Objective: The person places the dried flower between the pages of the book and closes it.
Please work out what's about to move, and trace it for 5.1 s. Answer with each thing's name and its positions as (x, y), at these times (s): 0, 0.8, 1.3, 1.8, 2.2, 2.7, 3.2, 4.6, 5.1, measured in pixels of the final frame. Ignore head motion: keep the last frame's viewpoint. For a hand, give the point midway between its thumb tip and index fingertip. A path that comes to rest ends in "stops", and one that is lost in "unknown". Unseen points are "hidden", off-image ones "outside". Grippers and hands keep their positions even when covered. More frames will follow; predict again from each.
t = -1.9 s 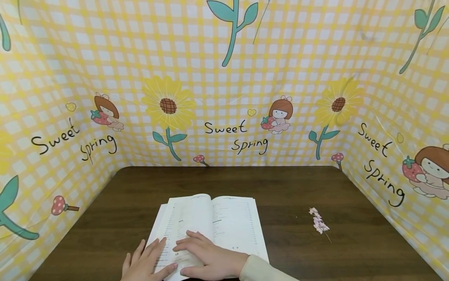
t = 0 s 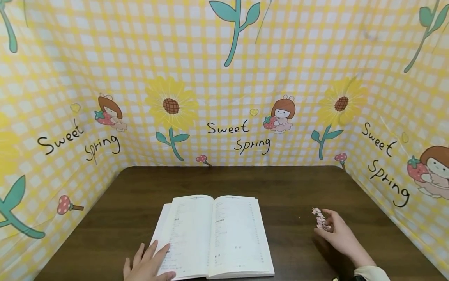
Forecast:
pink dried flower sprig: (321, 222) (322, 223) (319, 224) (322, 222) (317, 217) (308, 211) (293, 207) (230, 218) (229, 224)
right hand: (309, 219) (323, 237) (325, 239) (324, 237) (318, 235) (305, 229) (288, 227) (228, 236) (227, 241)

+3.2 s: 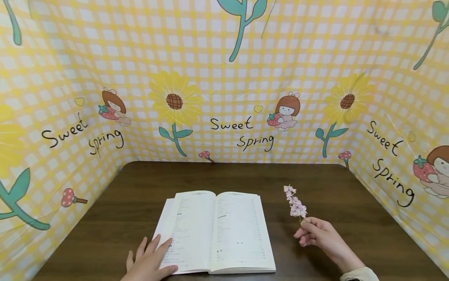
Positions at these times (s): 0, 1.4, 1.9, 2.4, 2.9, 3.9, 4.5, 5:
pink dried flower sprig: (296, 205) (232, 215) (231, 220) stops
left hand: (169, 251) (169, 251) (169, 251) (169, 250) (169, 250) (169, 251) (161, 248) (157, 250)
right hand: (291, 225) (230, 232) (230, 237) (230, 234) (244, 231) (262, 228) stops

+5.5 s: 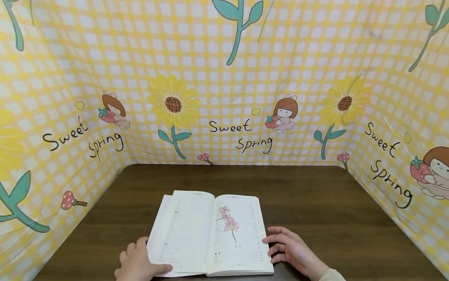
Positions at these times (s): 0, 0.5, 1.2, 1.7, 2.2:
book with magenta cover: (211, 235) (212, 232) (225, 229) (238, 230) (240, 233)
left hand: (155, 250) (158, 233) (186, 225) (223, 235) (236, 256)

